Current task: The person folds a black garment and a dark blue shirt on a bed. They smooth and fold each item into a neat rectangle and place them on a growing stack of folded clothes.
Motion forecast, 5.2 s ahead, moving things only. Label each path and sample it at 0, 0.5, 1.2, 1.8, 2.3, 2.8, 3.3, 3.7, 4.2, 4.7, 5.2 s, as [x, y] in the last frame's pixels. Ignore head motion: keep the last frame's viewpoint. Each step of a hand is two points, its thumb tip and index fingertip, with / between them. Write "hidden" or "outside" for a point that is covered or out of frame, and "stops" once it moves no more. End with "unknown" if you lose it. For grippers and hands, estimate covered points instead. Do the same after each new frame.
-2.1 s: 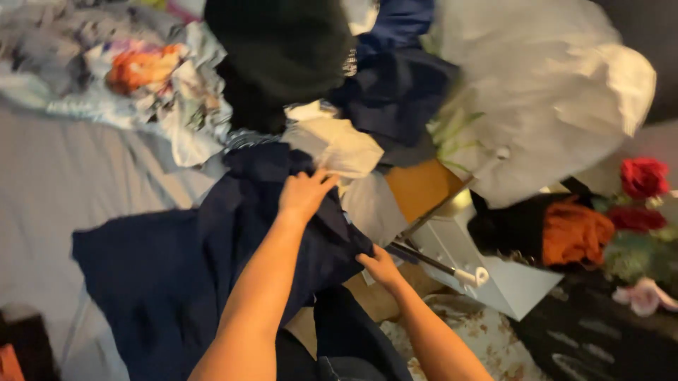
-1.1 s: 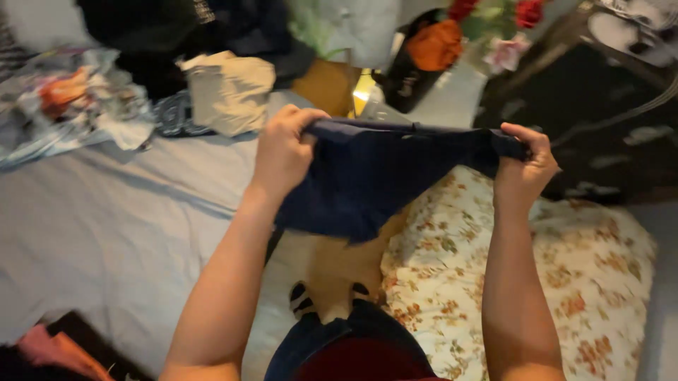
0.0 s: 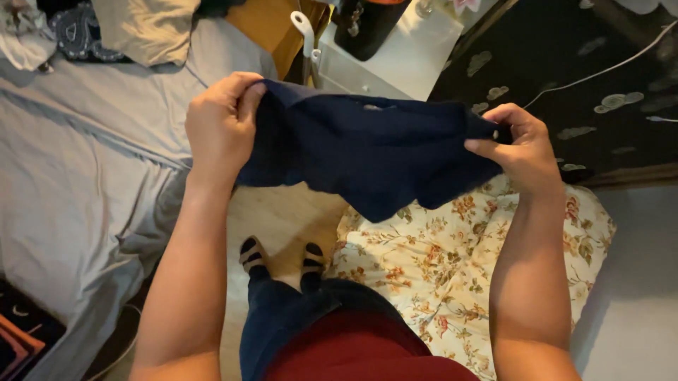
dark blue shirt: [366, 148] [349, 158] outside [94, 140] [114, 165] [143, 167] [147, 164] [143, 163] [137, 171] [116, 164] [126, 182]
left hand: [257, 83]/[255, 77] [252, 141]/[248, 136] outside [143, 103]/[126, 82] [78, 251]/[70, 249] [121, 236]/[117, 241] [114, 224]/[110, 233] [74, 255]/[56, 264] [25, 267]/[24, 270] [66, 237]/[66, 241] [30, 262]/[29, 271]
right hand: [467, 146]/[480, 127] [436, 131]/[453, 122] [125, 223]/[111, 189] [249, 92]/[255, 71] [123, 83]/[107, 60] [146, 56]/[154, 47] [155, 40]/[161, 39] [158, 41]/[163, 38] [171, 43]/[173, 34] [128, 50]/[111, 27] [140, 47]/[139, 37]

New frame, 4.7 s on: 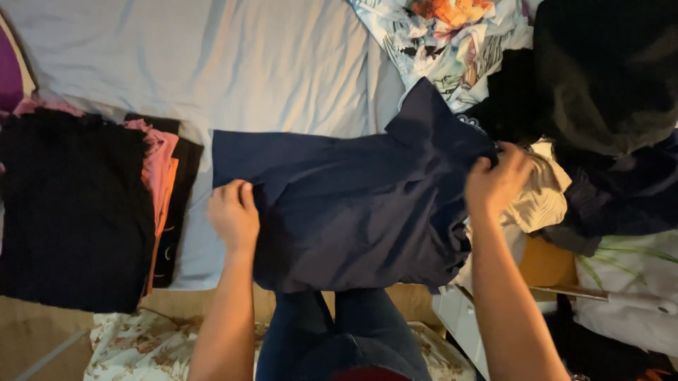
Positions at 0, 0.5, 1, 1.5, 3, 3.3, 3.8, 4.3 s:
dark blue shirt: [355, 206] [335, 211] [346, 202] [349, 202] [344, 204] [343, 204] [355, 226] [500, 108]
left hand: [250, 184]/[245, 182] [201, 142]/[188, 142] [262, 183]/[243, 176] [267, 189]/[256, 188] [222, 167]/[206, 165] [226, 165]/[212, 167] [197, 165]/[181, 149] outside
right hand: [485, 160]/[510, 145] [488, 157]/[500, 153] [480, 154]/[501, 152] [477, 172]/[495, 174] [486, 178]/[497, 178] [485, 182]/[493, 181] [540, 193]/[557, 190] outside

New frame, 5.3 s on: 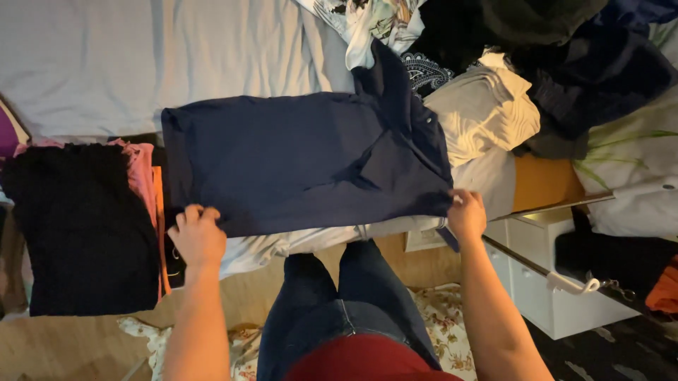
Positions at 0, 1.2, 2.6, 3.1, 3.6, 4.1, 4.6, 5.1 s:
dark blue shirt: [312, 161] [314, 167] [312, 165] [318, 168] [312, 173] [315, 175] [330, 172] [305, 169]
left hand: [211, 224]/[216, 215] [368, 181]/[373, 186] [375, 214]/[379, 182] [380, 217]/[394, 201] [269, 147]/[269, 126] [360, 107]/[344, 87] [367, 90]/[359, 84] [240, 139]/[227, 108]
right hand: [455, 205]/[448, 193] [421, 209]/[418, 206] [432, 209]/[437, 194] [453, 214]/[463, 209] [410, 129]/[426, 110] [416, 157]/[425, 130] [450, 142]/[452, 136] [390, 85]/[396, 79]

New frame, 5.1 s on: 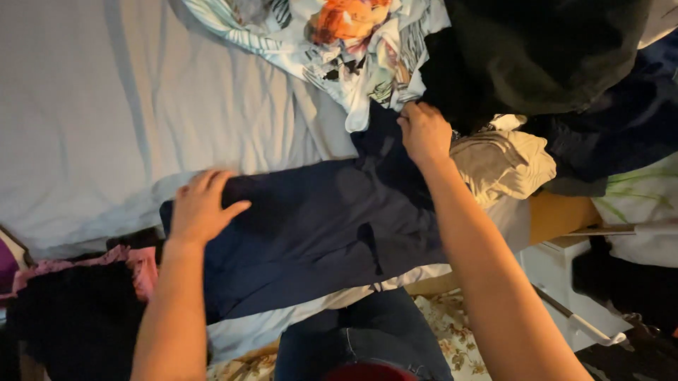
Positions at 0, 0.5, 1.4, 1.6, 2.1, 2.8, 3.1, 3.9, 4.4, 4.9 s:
dark blue shirt: [318, 228] [327, 233] [317, 245] [314, 249] [313, 250] [321, 248] [324, 248] [317, 249] [315, 242] [330, 246]
beige ribbed garment: [504, 164] [504, 164] [504, 164] [504, 164] [504, 164] [500, 172] [499, 162] [373, 45] stops
left hand: [244, 203]/[227, 173] [209, 212]/[201, 204] [207, 267]/[211, 257] [203, 273]/[208, 258] [220, 252]/[191, 227] [232, 226]/[230, 211] [316, 238]/[316, 212] [386, 241]/[391, 233] [409, 250]/[404, 237] [392, 249]/[401, 232]
right hand: [400, 123]/[407, 117] [437, 145]/[432, 137] [443, 240]/[436, 238] [442, 251]/[433, 252] [427, 222]/[461, 208] [453, 209]/[495, 189] [470, 187]/[495, 169] [442, 188]/[434, 175] [431, 182]/[423, 174] [441, 180]/[437, 172]

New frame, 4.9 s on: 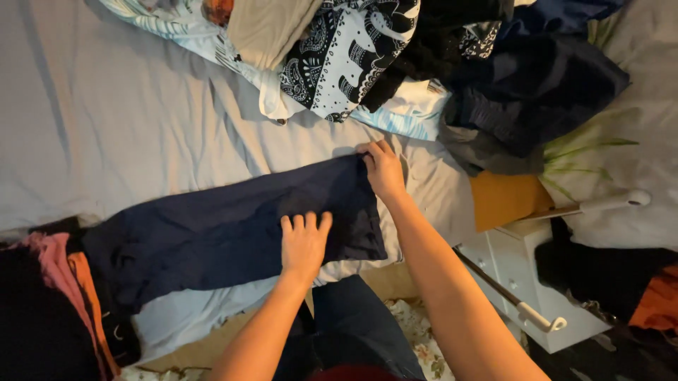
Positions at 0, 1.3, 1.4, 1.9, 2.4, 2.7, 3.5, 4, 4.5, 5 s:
dark blue shirt: [249, 231] [235, 241] [237, 241] [234, 236] [216, 223] [207, 217] [224, 218] [283, 211] [308, 202] [304, 197]
left hand: [318, 232]/[326, 213] [341, 224]/[318, 207] [346, 240]/[328, 210] [329, 240]/[318, 229] [103, 263]/[83, 248] [81, 232]/[81, 230] [100, 230]/[90, 209] [279, 209]/[276, 185] [314, 181]/[311, 164] [322, 172]/[313, 159]
right hand: [366, 157]/[359, 149] [365, 205]/[364, 193] [368, 224]/[369, 221] [358, 225]/[354, 221] [271, 224]/[262, 215] [136, 284]/[128, 273] [151, 266]/[149, 253] [312, 254]/[305, 216] [342, 202]/[345, 195] [347, 203]/[374, 182]

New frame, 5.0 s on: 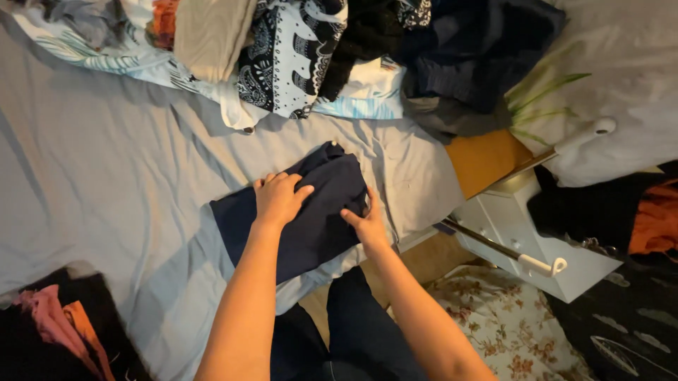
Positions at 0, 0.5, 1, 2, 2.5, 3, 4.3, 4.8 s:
dark blue shirt: [300, 217] [296, 219] [295, 219] [260, 207] [245, 227] [254, 226] [260, 229] [254, 239]
left hand: [310, 189]/[300, 179] [305, 185]/[290, 176] [275, 198]/[248, 174] [285, 301]/[302, 272] [247, 307]/[232, 285] [219, 274]/[210, 275] [210, 208]/[199, 212] [204, 226]/[202, 223]
right hand: [342, 213]/[363, 187] [359, 228]/[381, 221] [325, 251]/[334, 231] [328, 199]/[298, 214] [310, 223]/[312, 223] [296, 236]/[313, 233] [278, 172]/[301, 170] [289, 177]/[293, 171]

